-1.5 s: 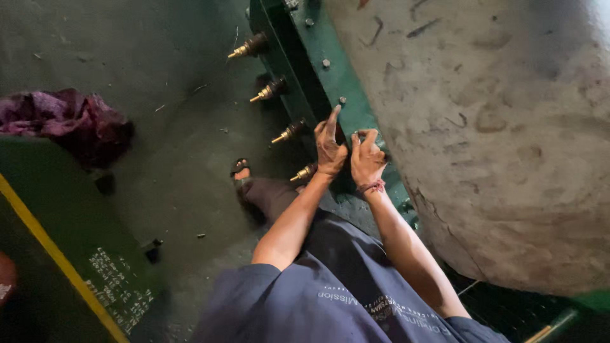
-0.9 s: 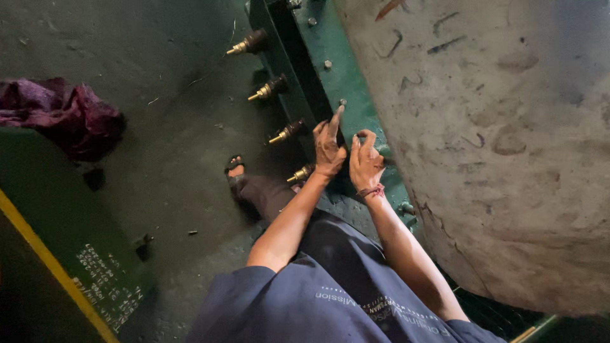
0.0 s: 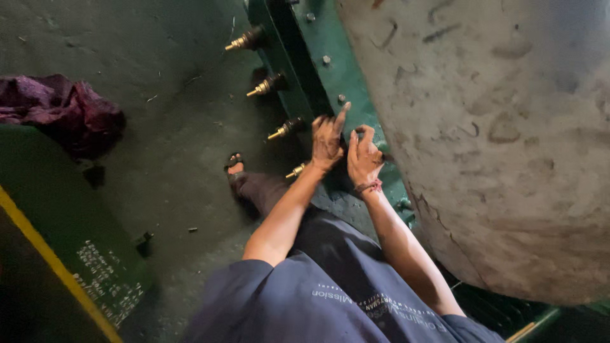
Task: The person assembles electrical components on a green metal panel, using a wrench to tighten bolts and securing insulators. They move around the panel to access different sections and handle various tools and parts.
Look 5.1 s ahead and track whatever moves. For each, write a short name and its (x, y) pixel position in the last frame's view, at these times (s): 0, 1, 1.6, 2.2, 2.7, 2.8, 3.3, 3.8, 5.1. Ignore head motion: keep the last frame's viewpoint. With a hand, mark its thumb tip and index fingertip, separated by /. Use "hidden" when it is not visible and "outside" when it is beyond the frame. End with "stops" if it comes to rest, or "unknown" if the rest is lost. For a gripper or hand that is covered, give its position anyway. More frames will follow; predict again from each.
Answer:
small metal nut: hidden hidden hidden (272, 135) (181, 33) (184, 30) hidden hidden hidden
left hand: (334, 133)/(335, 100) (297, 117)/(299, 101) (311, 89)/(321, 77) (273, 138)/(279, 141) (177, 32)/(191, 28) (182, 35)/(194, 29) (267, 67)/(265, 54) (331, 110)/(328, 97) (331, 84)/(326, 71)
right hand: (346, 130)/(353, 125) (370, 148)/(381, 145) (384, 121)/(402, 117) (261, 133)/(280, 126) (175, 64)/(196, 61) (187, 78)/(205, 80) (274, 77)/(290, 70) (341, 96)/(353, 92) (340, 68)/(354, 64)

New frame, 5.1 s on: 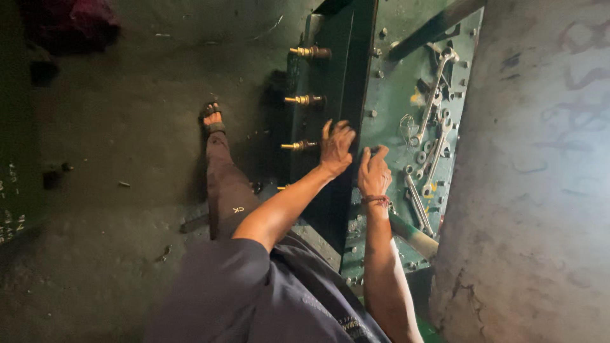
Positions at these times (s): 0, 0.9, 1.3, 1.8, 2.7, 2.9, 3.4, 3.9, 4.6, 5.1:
small metal nut: hidden hidden hidden hidden hidden hidden hidden (347, 221) (361, 188) (362, 142)
left hand: (351, 150)/(352, 139) (350, 190)/(355, 178) (352, 196)/(358, 186) (351, 204)/(357, 192) (339, 186)/(342, 168) (349, 181)/(352, 166) (372, 155)/(379, 143) (377, 117)/(383, 110) (370, 127)/(378, 117) (365, 138)/(366, 139)
right hand: (367, 147)/(376, 149) (367, 192)/(376, 191) (372, 199)/(378, 198) (371, 207)/(377, 206) (358, 310)/(364, 308) (384, 293)/(393, 289) (389, 286)/(392, 285) (348, 226)/(353, 227) (358, 188)/(361, 192) (366, 145)/(376, 151)

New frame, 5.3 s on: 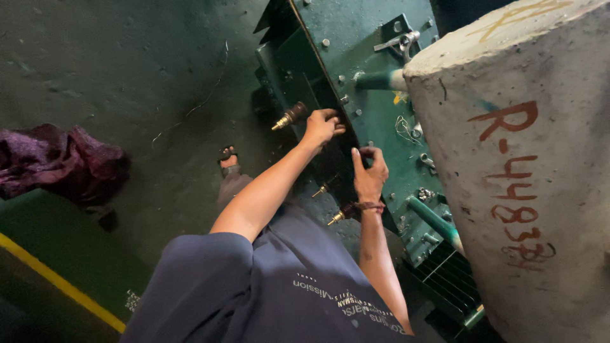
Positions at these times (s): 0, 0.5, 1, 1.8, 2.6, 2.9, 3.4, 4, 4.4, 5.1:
left hand: (340, 116)/(343, 111) (345, 116)/(348, 108) (351, 118)/(353, 105) (344, 110)/(344, 92) (323, 102)/(322, 86) (319, 99)/(318, 89) (309, 107)/(298, 80) (284, 102)/(269, 84) (246, 93)/(243, 79) (259, 19)/(261, 1)
right hand: (356, 149)/(364, 151) (372, 138)/(378, 140) (363, 108)/(374, 108) (354, 101)/(367, 103) (333, 96)/(347, 96) (329, 92)/(344, 95) (321, 93)/(337, 95) (304, 112)/(321, 116) (276, 207)/(290, 210) (360, 180)/(372, 172)

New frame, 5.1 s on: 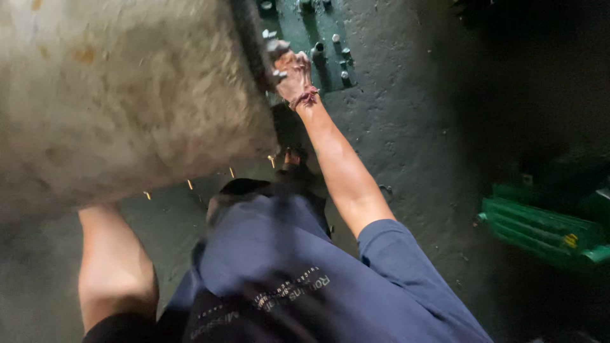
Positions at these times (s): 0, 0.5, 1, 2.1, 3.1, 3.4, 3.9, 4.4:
left hand: (86, 135)/(73, 126) (86, 126)/(68, 117) (69, 97)/(49, 82) (93, 88)/(85, 79) (89, 81)/(92, 76) (90, 82)/(92, 80) (89, 78)/(86, 77) (85, 87)/(83, 78)
right hand: (271, 69)/(266, 50) (281, 27)/(279, 5) (274, 19)/(281, 15) (90, 91)/(100, 83) (20, 79)/(25, 65) (31, 80)/(39, 66) stops

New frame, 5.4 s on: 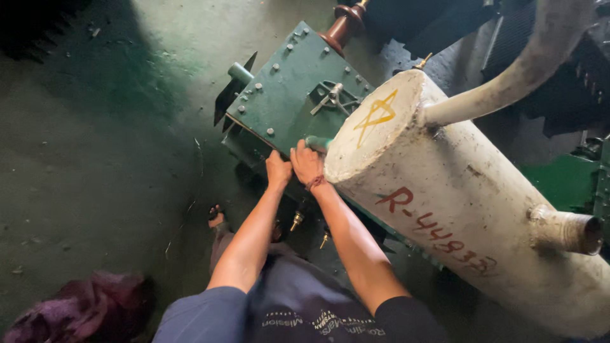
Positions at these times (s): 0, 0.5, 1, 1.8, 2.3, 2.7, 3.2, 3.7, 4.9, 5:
left hand: (289, 153)/(284, 149) (287, 161)/(281, 151) (296, 151)/(290, 145) (300, 138)/(292, 132) (300, 133)/(292, 126) (300, 135)/(288, 124) (299, 136)/(291, 127) (275, 137)/(269, 127) unknown
right hand: (288, 143)/(299, 144) (293, 146)/(304, 142) (299, 137)/(310, 136) (302, 126)/(311, 123) (303, 122)/(312, 120) (301, 123)/(310, 120) (299, 123)/(309, 121) (290, 144)/(303, 138) (437, 184)/(438, 184) (440, 183)/(441, 184)

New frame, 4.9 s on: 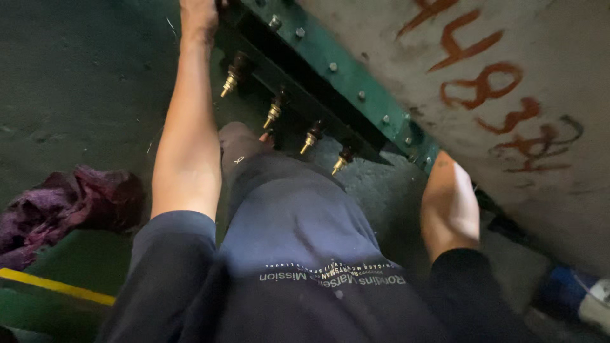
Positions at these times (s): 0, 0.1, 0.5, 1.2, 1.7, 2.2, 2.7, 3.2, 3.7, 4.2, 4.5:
right hand: (461, 87)/(462, 88) (466, 85)/(467, 87) (370, 134)/(372, 137) outside outside outside outside outside outside outside outside

